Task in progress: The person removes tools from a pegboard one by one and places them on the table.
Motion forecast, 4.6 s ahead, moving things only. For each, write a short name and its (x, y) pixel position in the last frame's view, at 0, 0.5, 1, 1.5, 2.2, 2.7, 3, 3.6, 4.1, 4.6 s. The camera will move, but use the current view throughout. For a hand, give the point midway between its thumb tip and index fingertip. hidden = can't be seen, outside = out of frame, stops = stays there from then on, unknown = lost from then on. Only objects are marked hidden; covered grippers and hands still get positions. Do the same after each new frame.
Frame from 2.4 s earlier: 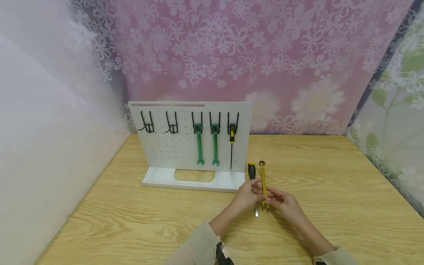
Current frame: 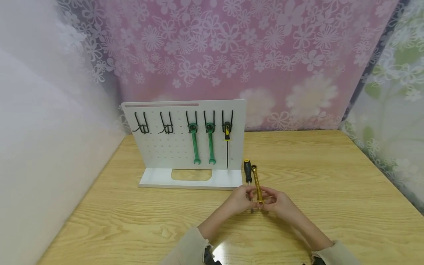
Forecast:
left hand: (262, 196) (262, 196) (262, 196) (262, 195) (264, 195) (264, 195) (265, 192) (260, 182) (240, 162) (202, 145)
right hand: (264, 196) (264, 197) (264, 196) (265, 196) (267, 195) (267, 195) (268, 190) (267, 184) (254, 174) (219, 160)

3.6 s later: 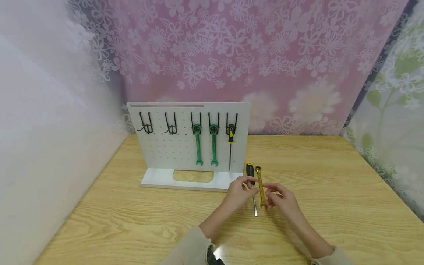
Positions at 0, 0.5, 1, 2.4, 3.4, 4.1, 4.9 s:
green combination wrench: (198, 146) (198, 146) (198, 146) (199, 150) (198, 157) (209, 160) (247, 163)
left hand: (262, 185) (242, 164) (205, 146) (203, 148) (203, 155) (214, 157) (251, 157)
right hand: (269, 188) (257, 176) (222, 161) (205, 169) (205, 178) (215, 182) (252, 185)

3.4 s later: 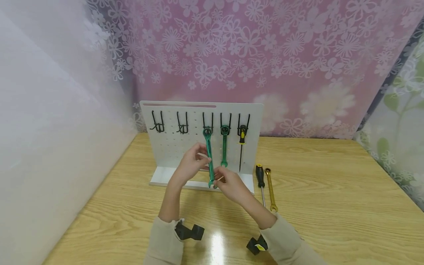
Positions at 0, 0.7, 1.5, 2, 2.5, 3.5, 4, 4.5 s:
green combination wrench: (209, 158) (220, 160) (259, 165) (275, 170) (283, 175) (285, 184) (286, 187) (285, 189)
left hand: (215, 155) (226, 157) (263, 159) (279, 166) (287, 170) (288, 183) (290, 186) (290, 190)
right hand: (216, 179) (227, 183) (264, 187) (281, 186) (291, 187) (294, 194) stops

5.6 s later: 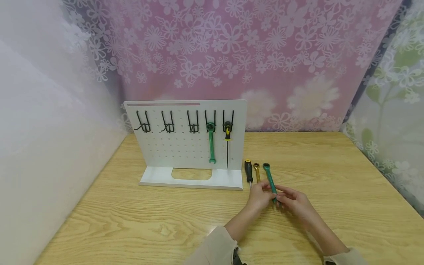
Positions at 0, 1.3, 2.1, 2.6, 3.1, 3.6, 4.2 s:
left hand: (278, 188) (275, 199) (273, 200) (274, 202) stops
right hand: (280, 190) (277, 196) stops

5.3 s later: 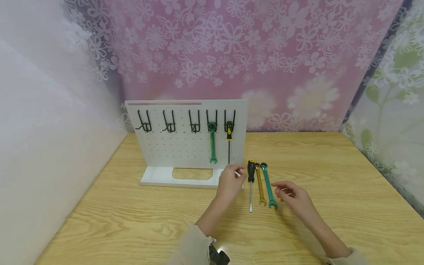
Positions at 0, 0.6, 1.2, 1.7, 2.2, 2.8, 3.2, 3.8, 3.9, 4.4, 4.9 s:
green combination wrench: (213, 144) (213, 144) (213, 143) (214, 148) (214, 150) (213, 154) (214, 157) (225, 160) (228, 162) (244, 163) (261, 166)
left hand: (250, 171) (218, 149) (217, 144) (218, 146) (217, 147) (217, 151) (218, 154) (228, 158) (232, 158) (248, 160) (264, 162)
right hand: (278, 186) (258, 171) (227, 160) (222, 166) (220, 170) (221, 174) (223, 178) (232, 183) (236, 184) (251, 185) (269, 183)

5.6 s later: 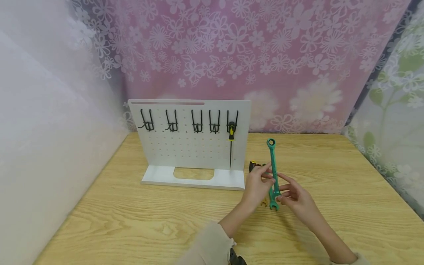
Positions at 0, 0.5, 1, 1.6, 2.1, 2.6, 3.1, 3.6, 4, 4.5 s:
green combination wrench: (274, 169) (277, 171) (277, 173) (278, 177) (280, 180) (278, 182) (279, 184) stops
left hand: (277, 171) (280, 179) (281, 184) (283, 188) (285, 191) (285, 193) stops
right hand: (282, 185) (285, 185) (286, 188) (288, 190) (288, 192) (289, 194) (289, 194) (288, 194) (286, 199) (286, 200)

